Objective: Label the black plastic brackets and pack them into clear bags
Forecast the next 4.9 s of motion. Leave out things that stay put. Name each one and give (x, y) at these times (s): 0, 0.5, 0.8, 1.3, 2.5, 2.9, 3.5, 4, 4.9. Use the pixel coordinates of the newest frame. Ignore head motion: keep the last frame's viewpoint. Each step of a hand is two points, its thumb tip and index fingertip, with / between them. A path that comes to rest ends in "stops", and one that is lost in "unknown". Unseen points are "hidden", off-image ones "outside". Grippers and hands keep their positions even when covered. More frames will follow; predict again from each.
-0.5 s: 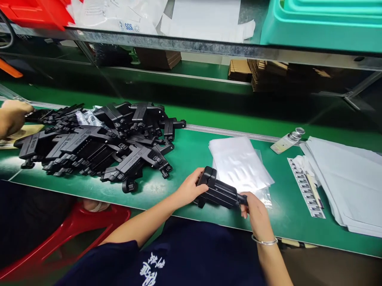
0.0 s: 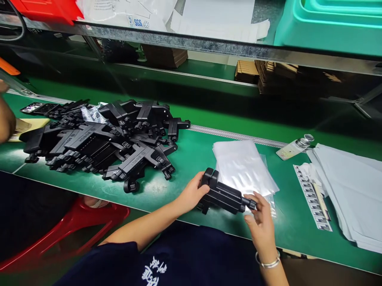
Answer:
black plastic bracket: (222, 195) (229, 202) (227, 201) (214, 195) (214, 189) (219, 189) (213, 171) (238, 191) (237, 201)
left hand: (211, 186)/(213, 177) (209, 205)/(217, 185) (209, 207)/(212, 179) (205, 181)/(208, 174) (199, 174)/(204, 172) (200, 170)/(208, 171) (197, 156)/(209, 167) (230, 196)/(233, 165) (218, 205)/(217, 164)
right hand: (244, 213)/(247, 196) (241, 208)/(245, 195) (236, 210)/(240, 196) (243, 213)/(242, 197) (237, 198)/(233, 201) (240, 195)/(236, 191) (204, 202)/(209, 204) (252, 190)/(242, 185) (252, 219)/(255, 197)

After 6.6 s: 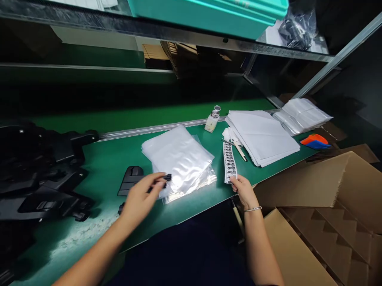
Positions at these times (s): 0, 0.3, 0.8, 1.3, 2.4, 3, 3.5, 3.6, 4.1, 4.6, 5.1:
black plastic bracket: (138, 181) (141, 184) (141, 184) (146, 184) (149, 191) stops
strip of barcode labels: (229, 162) (219, 170) (218, 166) stops
small barcode label: hidden hidden (229, 185) (228, 167) (150, 193) stops
left hand: (164, 182)/(166, 175) (223, 191)/(225, 185) (226, 186)/(225, 182) (146, 174)/(154, 167) (138, 192)/(144, 180) (138, 193)/(144, 180) (138, 193)/(144, 180) (138, 193)/(144, 180) (138, 192)/(144, 180) (142, 208)/(149, 198) (137, 214)/(144, 201)
right hand: (230, 175)/(229, 180) (229, 185)/(224, 191) (234, 193)/(233, 194) (230, 175)/(230, 171) (153, 185)/(156, 190) (152, 185)/(156, 190) (152, 185)/(156, 190) (152, 185)/(156, 190) (152, 185)/(157, 190) (159, 187)/(157, 176) (166, 188)/(162, 176)

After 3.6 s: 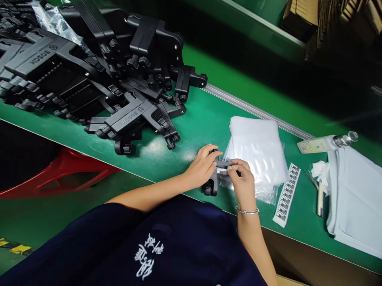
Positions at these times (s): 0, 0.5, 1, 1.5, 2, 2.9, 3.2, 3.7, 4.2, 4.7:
black plastic bracket: (219, 168) (219, 168) (222, 168) (220, 167) (243, 183) (272, 209) (269, 205) (287, 208) (280, 199) (243, 194)
small barcode label: (222, 171) (222, 171) (223, 172) (222, 170) (253, 196) hidden hidden hidden hidden (254, 206)
clear plastic bag: hidden hidden hidden hidden hidden (254, 158) (254, 158) (206, 155) (204, 152) (205, 157)
clear plastic bag: hidden hidden hidden hidden hidden hidden hidden (209, 151) (202, 136) (205, 146)
left hand: (213, 162)/(222, 155) (213, 162)/(222, 155) (210, 178)/(219, 174) (204, 180)/(215, 174) (228, 145)/(231, 147) (262, 169)/(257, 167) (262, 167)/(256, 169) (200, 201)/(214, 189) (208, 157)/(207, 159) (207, 165)/(206, 168)
right hand: (229, 167)/(228, 173) (229, 167)/(229, 174) (235, 175)/(236, 162) (235, 178)/(237, 164) (248, 196)/(258, 187) (272, 219)/(292, 220) (270, 218)/(288, 217) (291, 223)/(283, 206) (285, 213)/(268, 198) (248, 212)/(253, 198)

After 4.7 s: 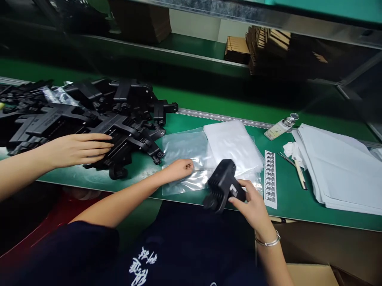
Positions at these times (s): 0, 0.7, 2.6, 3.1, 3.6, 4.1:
black plastic bracket: (224, 184) (219, 188) (210, 170) (202, 184) (229, 194) (303, 281)
small barcode label: (233, 190) (225, 193) hidden hidden hidden hidden
clear plastic bag: (187, 163) (187, 162) (215, 174) (221, 192) (230, 188) (304, 272)
left hand: (191, 170)/(191, 172) (182, 174)/(182, 177) (249, 215)/(258, 218) (204, 184)/(215, 172) (216, 190)/(234, 172) (270, 251)/(307, 229)
right hand: (229, 196)/(231, 184) (226, 197)/(228, 185) (220, 179)/(218, 170) (214, 188)/(208, 175) (228, 168)/(232, 171) outside

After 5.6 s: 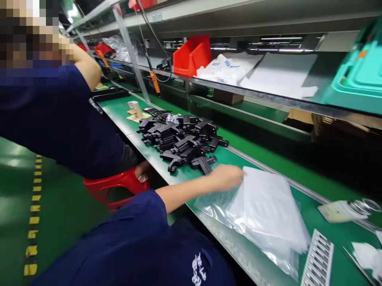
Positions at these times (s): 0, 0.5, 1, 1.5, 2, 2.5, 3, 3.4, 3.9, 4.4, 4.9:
black plastic bracket: hidden (168, 128) (221, 180) (254, 236) (252, 239) (254, 238) (246, 223) (239, 213) (239, 214) (245, 216) (240, 204)
left hand: (238, 179)/(241, 174) (172, 130)/(170, 127) (228, 184)/(233, 179) (257, 226)/(256, 217) (254, 215)/(251, 216) (237, 229)/(250, 216) (235, 212)/(240, 198) (231, 204)/(234, 193) (233, 204)/(233, 193) unknown

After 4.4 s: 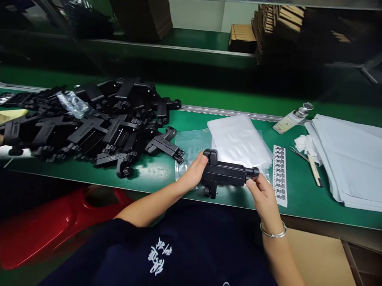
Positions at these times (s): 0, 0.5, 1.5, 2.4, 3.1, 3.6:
black plastic bracket: (226, 173) (217, 167) (219, 158) (236, 179) (226, 178) (218, 178)
right hand: (247, 178)/(244, 179) (239, 175)/(239, 175) (215, 184)/(214, 176) (249, 183)/(242, 177) (244, 181)/(245, 174) (246, 191)/(251, 173)

